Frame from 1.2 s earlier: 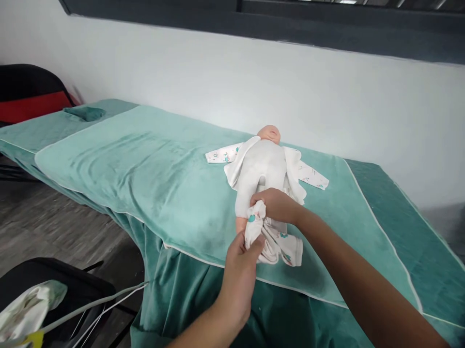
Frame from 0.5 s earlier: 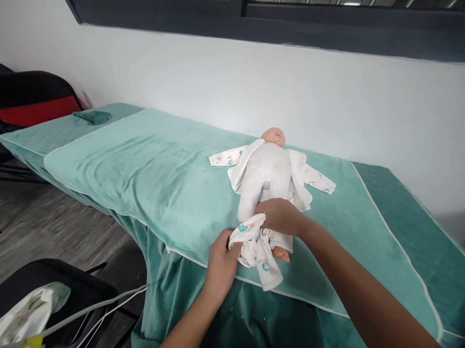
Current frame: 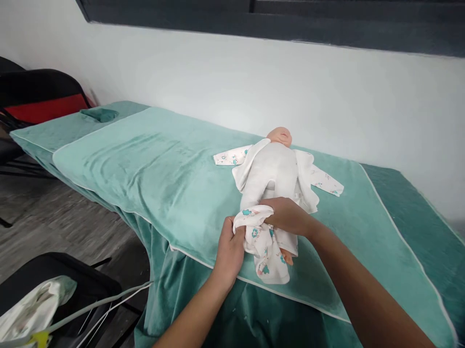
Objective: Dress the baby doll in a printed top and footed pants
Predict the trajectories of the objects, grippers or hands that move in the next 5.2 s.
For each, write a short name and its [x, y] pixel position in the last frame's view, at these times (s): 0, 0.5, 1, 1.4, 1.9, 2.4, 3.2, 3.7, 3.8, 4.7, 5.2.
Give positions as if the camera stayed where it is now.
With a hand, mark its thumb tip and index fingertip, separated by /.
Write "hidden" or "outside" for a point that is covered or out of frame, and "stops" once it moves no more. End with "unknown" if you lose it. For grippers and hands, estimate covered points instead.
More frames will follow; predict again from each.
white printed baby pants: [262, 242] [260, 231] [260, 217] [260, 213] [260, 213] [260, 213] [268, 216] [267, 213] [267, 215] [269, 210] [266, 202]
white printed baby top: [275, 170] [275, 170] [275, 170] [275, 170] [275, 170] [275, 170] [275, 170] [275, 167] [273, 167] [282, 161] [282, 161]
left hand: [241, 219]/[245, 223] [243, 194]/[242, 202] [256, 174]/[251, 178] [257, 170]/[252, 173] [254, 252]/[256, 236] [238, 224]/[253, 218] [269, 170]/[272, 165] [244, 162]/[244, 163] [233, 159]/[234, 159] [261, 187]/[255, 188] [254, 155]/[251, 158]
right hand: [262, 215]/[267, 219] [262, 211]/[270, 215] [271, 196]/[264, 196] [268, 190]/[264, 191] [270, 193]/[266, 192] [269, 196]/[266, 195] [293, 204]/[300, 207] [290, 177]/[297, 182] [291, 177]/[297, 186] [298, 176]/[300, 178] [302, 172]/[300, 179]

